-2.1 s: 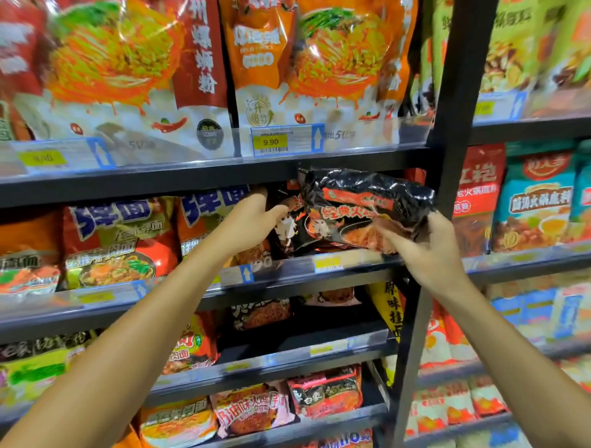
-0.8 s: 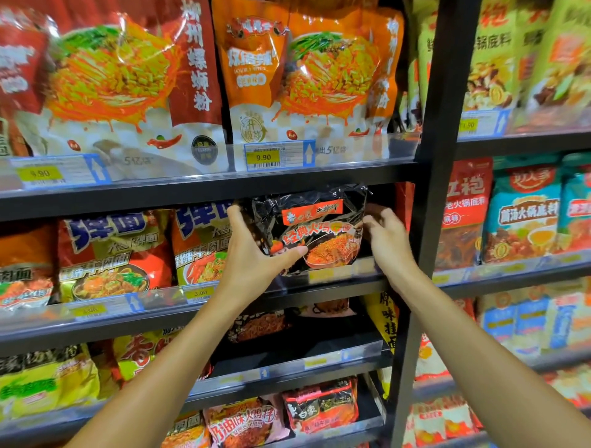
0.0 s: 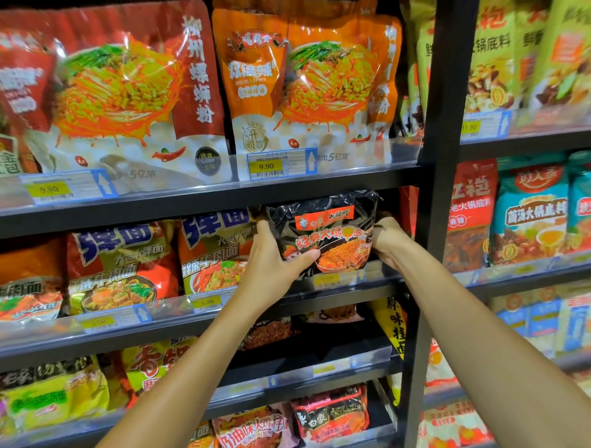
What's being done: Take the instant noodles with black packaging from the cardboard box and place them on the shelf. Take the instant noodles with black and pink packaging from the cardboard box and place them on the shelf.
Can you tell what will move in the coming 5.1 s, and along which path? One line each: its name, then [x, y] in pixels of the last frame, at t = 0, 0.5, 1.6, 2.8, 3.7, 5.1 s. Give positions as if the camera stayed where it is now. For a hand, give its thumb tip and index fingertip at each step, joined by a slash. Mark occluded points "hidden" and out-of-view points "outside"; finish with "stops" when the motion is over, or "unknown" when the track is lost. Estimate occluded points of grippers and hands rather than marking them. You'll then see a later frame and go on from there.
black noodle packet with red label: [325, 236] [327, 235] [320, 249] [325, 246] hidden hidden
left hand: [318, 248]/[272, 215] [322, 249]/[267, 208] [293, 261]/[267, 223] [316, 295]/[314, 263] outside unknown
right hand: [359, 236]/[360, 234] [351, 249]/[367, 213] [339, 250]/[361, 248] [340, 275]/[339, 253] outside unknown

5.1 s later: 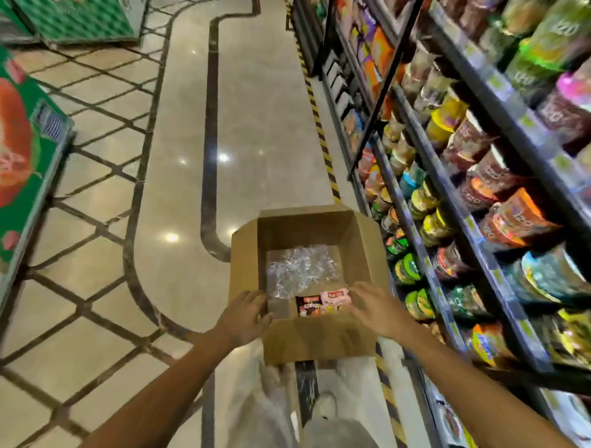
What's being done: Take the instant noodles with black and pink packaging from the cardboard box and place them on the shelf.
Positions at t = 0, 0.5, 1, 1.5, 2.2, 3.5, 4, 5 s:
black noodle packet with red label: [309, 306] [309, 306] [309, 306] [312, 305] [300, 295] [344, 219] outside hidden
pink noodle packet: [336, 299] [336, 299] [336, 299] [336, 302] [331, 300] [423, 287] outside hidden
left hand: [278, 310]/[269, 295] [297, 282]/[294, 279] [307, 301]/[303, 297] [310, 307]/[299, 304] [298, 300]/[295, 297] [335, 225]/[336, 208] outside unknown
right hand: [342, 302]/[349, 285] [334, 279]/[340, 283] [339, 298]/[342, 292] [338, 306]/[346, 299] [330, 304]/[336, 303] [424, 300]/[435, 297] outside unknown

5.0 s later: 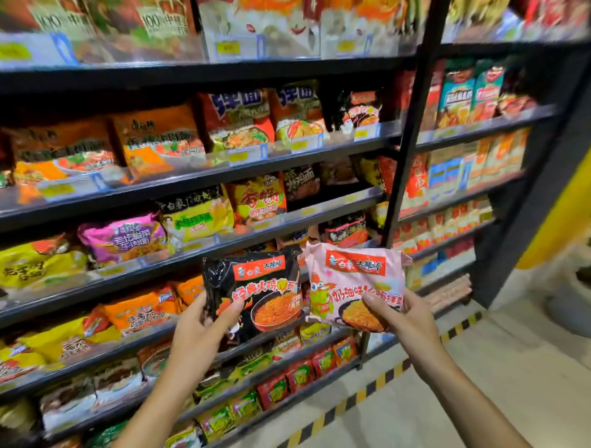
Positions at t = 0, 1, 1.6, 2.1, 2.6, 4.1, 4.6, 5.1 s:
black noodle packet with red label: [254, 294] [327, 193] [324, 190] [311, 189] [305, 189] stops
pink noodle packet: [356, 286] [385, 191] [384, 191] [381, 185] [373, 185] [348, 179] [341, 179] [341, 179]
left hand: [242, 301]/[240, 293] [335, 197]/[332, 184] [328, 190]/[326, 179] [310, 189]/[302, 183] [326, 199]/[316, 193] [342, 199]/[326, 190] [332, 200]/[312, 194] [331, 199]/[311, 194]
right hand: [368, 298]/[368, 288] [398, 189]/[393, 185] [394, 191]/[391, 187] [393, 184]/[390, 180] [385, 183]/[382, 179] [356, 180]/[365, 179] [349, 187]/[347, 187] [346, 185]/[347, 187]

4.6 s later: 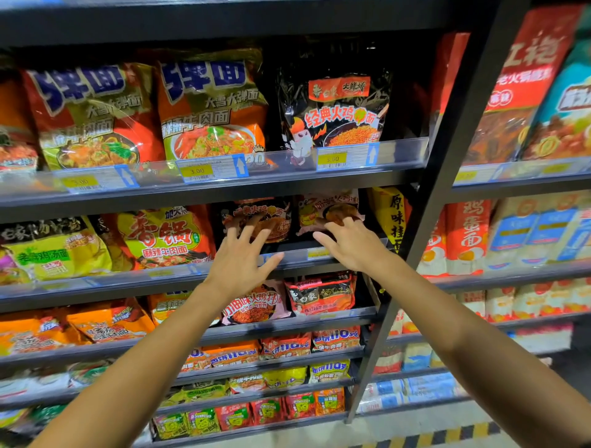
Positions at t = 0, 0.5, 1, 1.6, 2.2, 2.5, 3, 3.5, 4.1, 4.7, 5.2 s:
left hand: [279, 253]/[263, 232] [276, 253]/[260, 232] [275, 259]/[262, 234] [265, 262]/[253, 236] [66, 362]/[64, 326] outside unknown
right hand: [319, 234]/[328, 228] [314, 231]/[328, 227] [316, 237]/[327, 227] [294, 250]/[298, 225] [128, 326]/[129, 291] outside outside outside outside outside outside

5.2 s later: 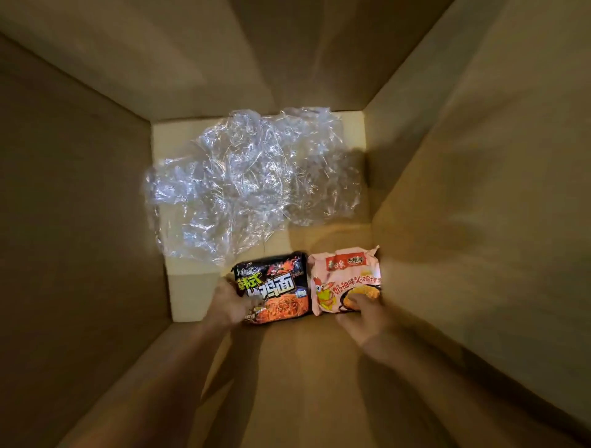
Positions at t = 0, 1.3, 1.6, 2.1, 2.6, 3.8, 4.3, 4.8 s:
black noodle packet with green and white lettering: [272, 289] [239, 285] [216, 286] hidden hidden hidden hidden hidden
pink noodle packet: [344, 280] [325, 283] [327, 282] hidden hidden hidden hidden hidden
left hand: [258, 307]/[241, 293] [229, 298]/[217, 281] [207, 309]/[198, 289] unknown
right hand: [336, 314]/[346, 294] [309, 293]/[352, 280] [319, 293]/[344, 283] unknown

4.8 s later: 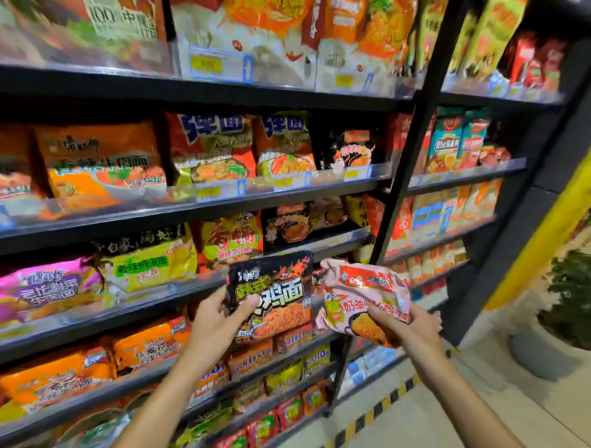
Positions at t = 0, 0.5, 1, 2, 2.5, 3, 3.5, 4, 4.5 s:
black noodle packet with green and white lettering: [272, 297] [318, 234] [319, 218] stops
pink noodle packet: [364, 301] [390, 239] [381, 221] [356, 209] [346, 213] stops
left hand: [258, 299]/[257, 290] [309, 239]/[292, 231] [305, 226]/[298, 212] [302, 246]/[300, 226] [314, 252]/[301, 228] [318, 254]/[306, 229] [314, 250]/[303, 233] [308, 253]/[298, 235] [311, 247]/[296, 230]
right hand: [372, 311]/[375, 300] [388, 252]/[387, 244] [377, 231]/[372, 226] [350, 218]/[349, 207] [341, 219]/[361, 224] [345, 238]/[341, 226] [341, 237]/[335, 227] [332, 240]/[324, 226] [316, 244]/[309, 224]

